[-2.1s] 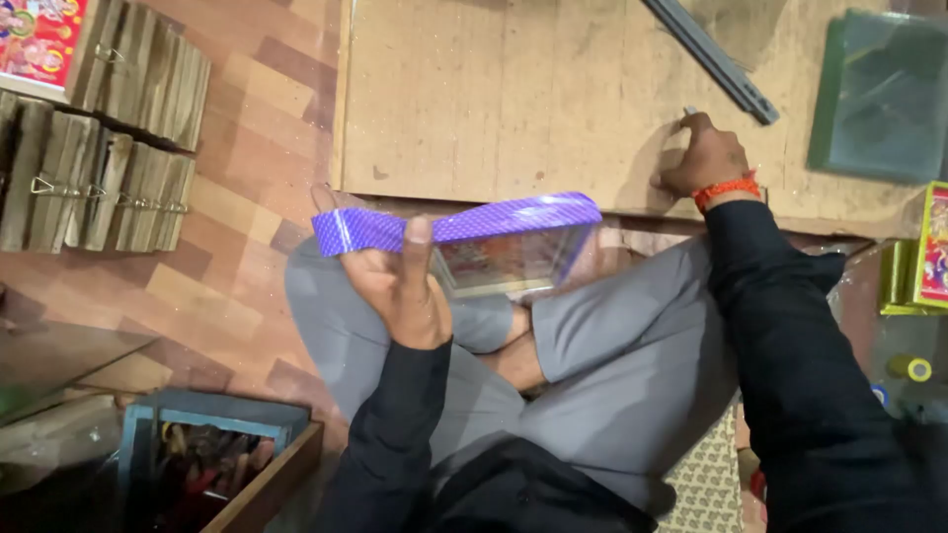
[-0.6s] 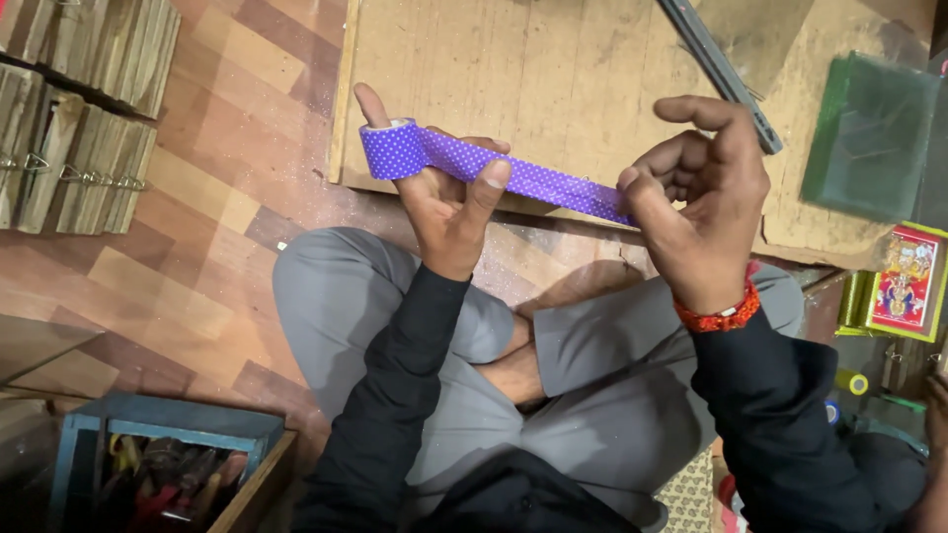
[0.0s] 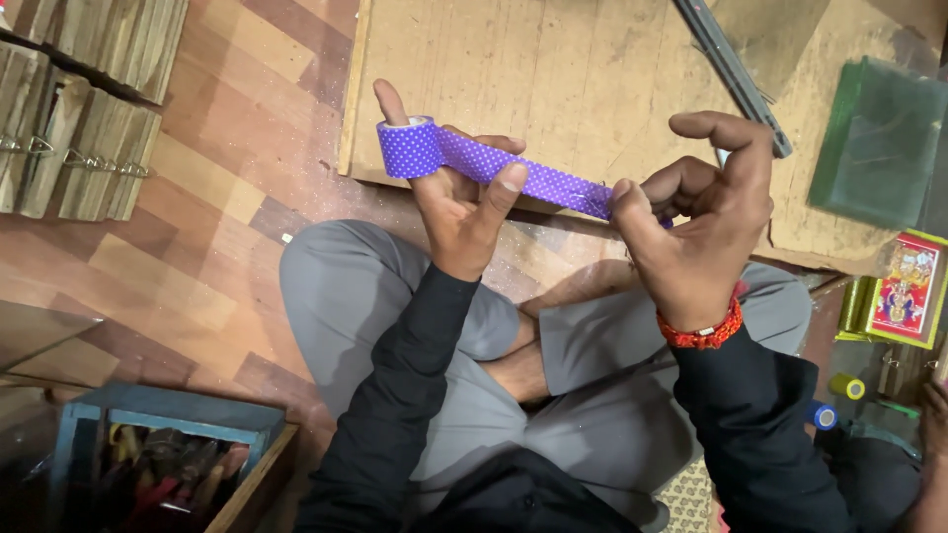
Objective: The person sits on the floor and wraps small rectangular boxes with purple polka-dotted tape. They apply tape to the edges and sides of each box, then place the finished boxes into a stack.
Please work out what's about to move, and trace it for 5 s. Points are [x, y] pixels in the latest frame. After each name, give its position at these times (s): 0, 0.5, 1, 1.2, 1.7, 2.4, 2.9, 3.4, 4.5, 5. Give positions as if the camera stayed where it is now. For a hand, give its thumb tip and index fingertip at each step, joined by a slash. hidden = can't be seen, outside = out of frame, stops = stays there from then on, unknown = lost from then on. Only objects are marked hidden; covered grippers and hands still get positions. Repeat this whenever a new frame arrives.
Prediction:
picture frame box with purple taped edges: [563, 190] [576, 194] [604, 127] [607, 121] [606, 142] [565, 185] [528, 183] [578, 171] [578, 196] [572, 216]
purple polka-dot tape roll: [409, 148] [414, 153] [429, 89] [432, 80] [433, 98] [435, 159] [435, 158] [437, 148] [437, 170] [434, 191]
thin shiny cutting blade: [609, 197] [733, 74] hidden hidden hidden hidden hidden hidden hidden hidden
left hand: [518, 167]/[381, 94] [521, 174]/[387, 99] [544, 100]/[405, 32] [546, 93]/[408, 24] [545, 104]/[406, 39] [534, 186]/[413, 110] [525, 191]/[413, 107] [533, 180]/[416, 97] [531, 204]/[417, 120] [526, 230]/[414, 138]
right hand: [627, 177]/[686, 134] [715, 131]/[741, 97] [637, 177]/[656, 131] [629, 155]/[644, 116] [673, 181]/[682, 146] [577, 200]/[585, 171] [539, 198]/[500, 159] [577, 185]/[611, 143] [586, 217]/[622, 195] [585, 247]/[621, 214]

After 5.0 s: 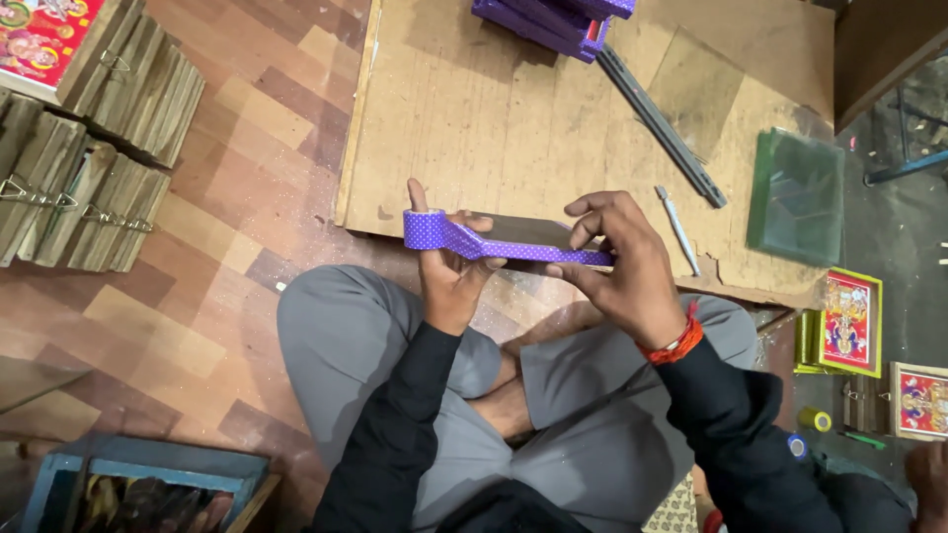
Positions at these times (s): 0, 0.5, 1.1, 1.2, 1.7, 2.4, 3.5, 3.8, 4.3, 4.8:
picture frame box with purple taped edges: [541, 246] [545, 250] [530, 248] [530, 249] [526, 249] [522, 251] [535, 250] [542, 246] [547, 325] [541, 315]
purple polka-dot tape roll: [425, 230] [425, 228] [422, 228] [421, 228] [419, 226] [418, 226] [423, 223] [434, 213] [498, 224] [410, 221]
left hand: [503, 259]/[408, 187] [500, 263]/[408, 184] [497, 265]/[411, 188] [495, 264]/[409, 189] [493, 260]/[405, 184] [489, 262]/[408, 185] [497, 259]/[410, 185] [517, 248]/[424, 166] [518, 268]/[497, 242] [462, 237]/[407, 188]
right hand: [553, 271]/[579, 241] [571, 273]/[610, 230] [566, 252]/[591, 207] [573, 241]/[599, 187] [571, 254]/[597, 196] [563, 260]/[569, 158] [564, 272]/[557, 241] [563, 282]/[566, 235] [578, 328]/[587, 309] [592, 319]/[602, 299]

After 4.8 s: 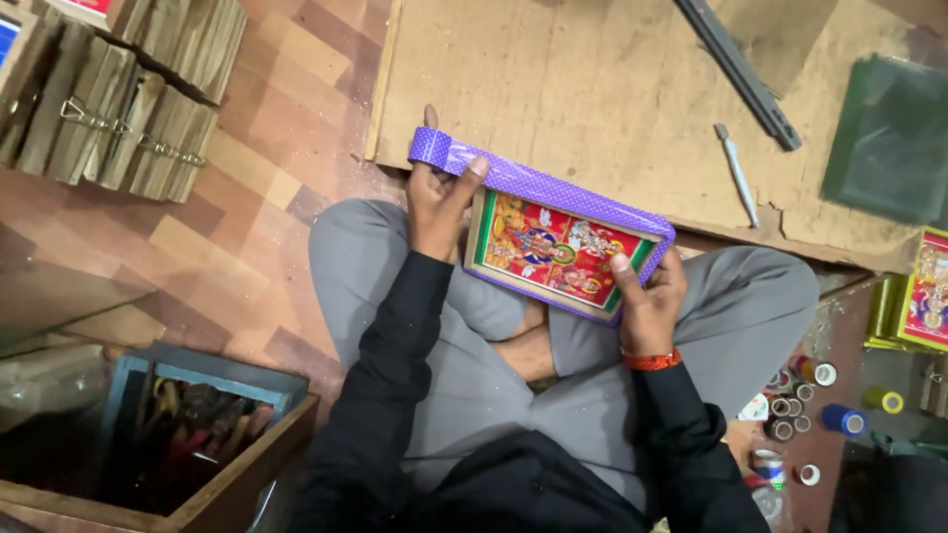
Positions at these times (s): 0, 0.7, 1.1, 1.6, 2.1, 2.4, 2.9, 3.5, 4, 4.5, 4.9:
picture frame box with purple taped edges: [563, 250] [555, 244] [560, 244] [542, 245] [546, 248] [530, 262] [554, 258] [579, 267] [579, 269] [576, 279] [565, 275]
purple polka-dot tape roll: [430, 147] [428, 158] [433, 157] [433, 156] [422, 170] [411, 197] [420, 195] [428, 221] [427, 221] [436, 225] [540, 188]
left hand: [482, 163]/[429, 112] [484, 167]/[419, 113] [485, 163]/[420, 117] [445, 159]/[426, 121] [486, 187]/[411, 126] [476, 203]/[404, 152] [485, 199]/[416, 150] [480, 242]/[419, 193] [484, 237]/[413, 185] [506, 245]/[425, 184] [578, 274]/[561, 208]
right hand: [618, 257]/[633, 237] [675, 226]/[660, 213] [658, 246]/[651, 202] [478, 184]/[502, 149] [553, 204]/[573, 209] [539, 227]/[556, 197] [619, 287]/[603, 231] [489, 274]/[474, 217] [465, 236]/[460, 213] [650, 310]/[655, 289] [597, 330]/[620, 310]

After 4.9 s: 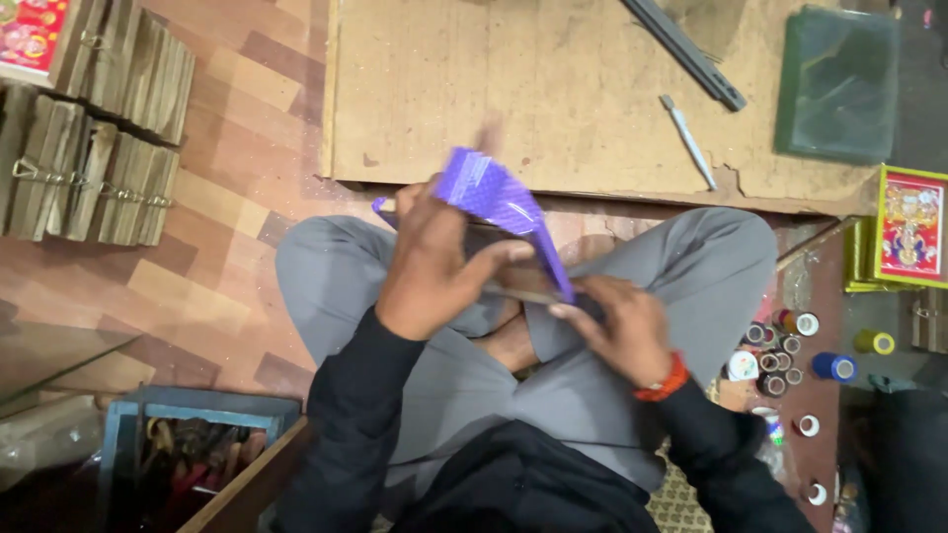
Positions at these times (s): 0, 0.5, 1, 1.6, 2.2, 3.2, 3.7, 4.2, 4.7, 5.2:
picture frame box with purple taped edges: [511, 259] [528, 244] [519, 244] [512, 243] [493, 256] [519, 261] [509, 280] [480, 287] [468, 290] [471, 287]
purple polka-dot tape roll: [467, 178] [421, 116] [409, 148] [414, 156] [395, 160] [402, 178] [378, 218] [359, 226] stops
thin shiny cutting blade: hidden hidden hidden hidden hidden hidden hidden hidden [414, 198] [441, 208]
left hand: [517, 255]/[490, 194] [440, 134]/[422, 82] [467, 167]/[409, 107] [465, 167]/[409, 108] [424, 182]/[392, 112] [457, 185]/[398, 132] [443, 230]/[383, 176] [451, 264]/[353, 185] [447, 265]/[346, 184] [445, 262]/[344, 182]
right hand: [555, 308]/[575, 286] [556, 269]/[559, 250] [552, 271]/[556, 257] [593, 246]/[585, 204] [477, 198]/[504, 188] [642, 295]/[615, 247] [557, 136]/[591, 104] [514, 155]/[491, 110] [425, 213]/[426, 172] [461, 183]/[468, 144]

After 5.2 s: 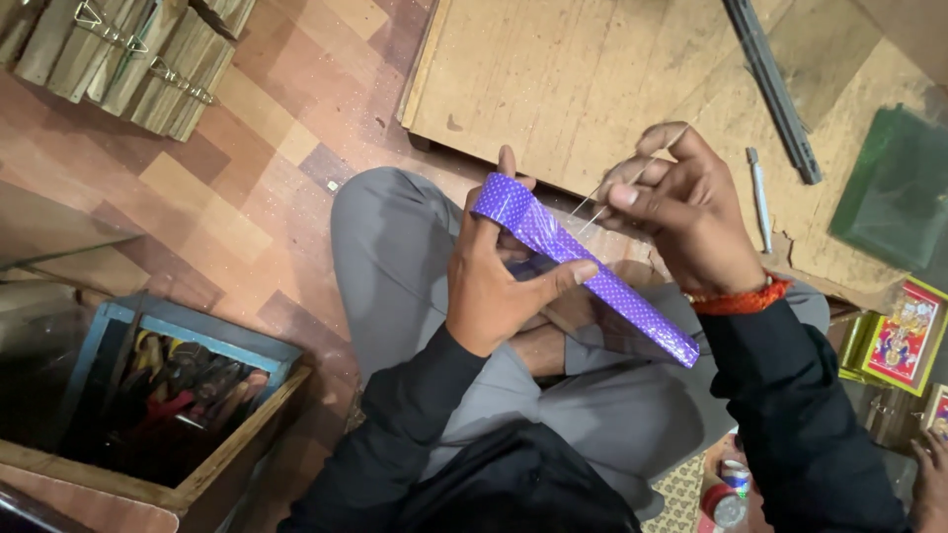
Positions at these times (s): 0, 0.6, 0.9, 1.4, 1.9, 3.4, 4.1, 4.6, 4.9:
picture frame box with purple taped edges: [615, 305] [611, 303] [631, 296] [632, 301] [645, 329] [671, 344] [599, 279] outside outside
purple polka-dot tape roll: [501, 200] [469, 229] [526, 196] [540, 227] [543, 234] [499, 264] [469, 200] [331, 68] [318, 136]
thin shiny cutting blade: [588, 210] [724, 69] hidden hidden hidden hidden hidden hidden hidden
left hand: [591, 271]/[500, 153] [580, 270]/[463, 185] [582, 244]/[566, 167] [609, 271]/[605, 209] [616, 287]/[595, 201] [623, 325]/[592, 244] [590, 242]/[538, 164] [414, 75]/[359, 58] [386, 158]/[339, 137]
right hand: [624, 192]/[642, 154] [653, 190]/[659, 154] [732, 169]/[747, 131] [629, 325]/[648, 295] [633, 326]/[647, 293] [674, 365]/[750, 305] [618, 338]/[652, 299] [759, 80]/[757, 72] outside

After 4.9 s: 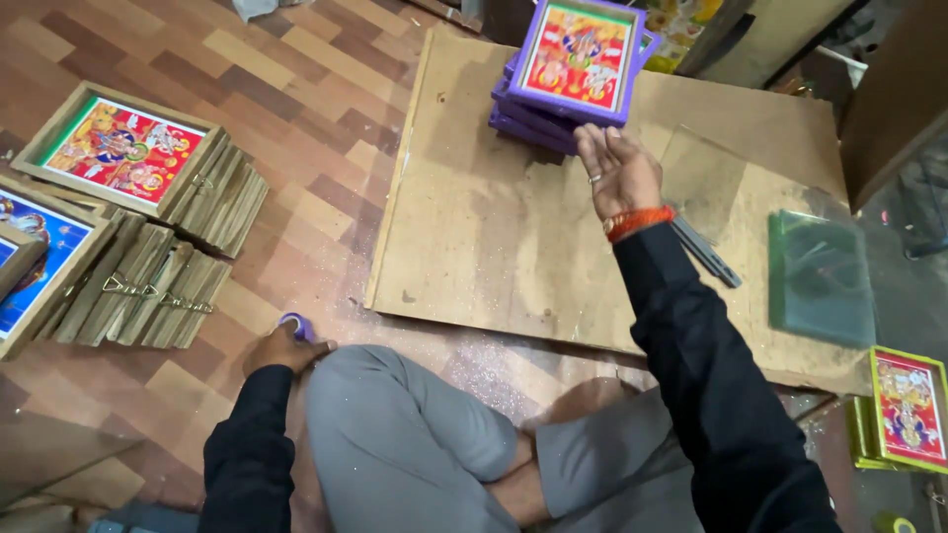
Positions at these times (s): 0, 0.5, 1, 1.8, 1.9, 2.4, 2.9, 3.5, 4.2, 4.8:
wooden picture frame box with red print: [121, 148] [121, 148] [172, 158] [434, 218] [454, 204] [517, 277] stops
clear glass pane: hidden hidden [824, 273] [824, 273] [826, 273] [838, 274] [516, 281] stops
left hand: [345, 343]/[307, 331] [302, 251]/[270, 224] [245, 173]/[247, 152] [436, 209]/[432, 186] [489, 245]/[479, 214] [561, 312]/[563, 285] [447, 296]/[448, 256] [449, 291]/[455, 273] [457, 296]/[460, 271] [461, 295]/[463, 268]
right hand: [608, 121]/[604, 114] [537, 216]/[537, 201] [631, 307]/[626, 283] [775, 309]/[830, 283] [784, 333]/[820, 307] [854, 301]/[860, 283] [588, 275]/[584, 264] [556, 347]/[554, 319] stops

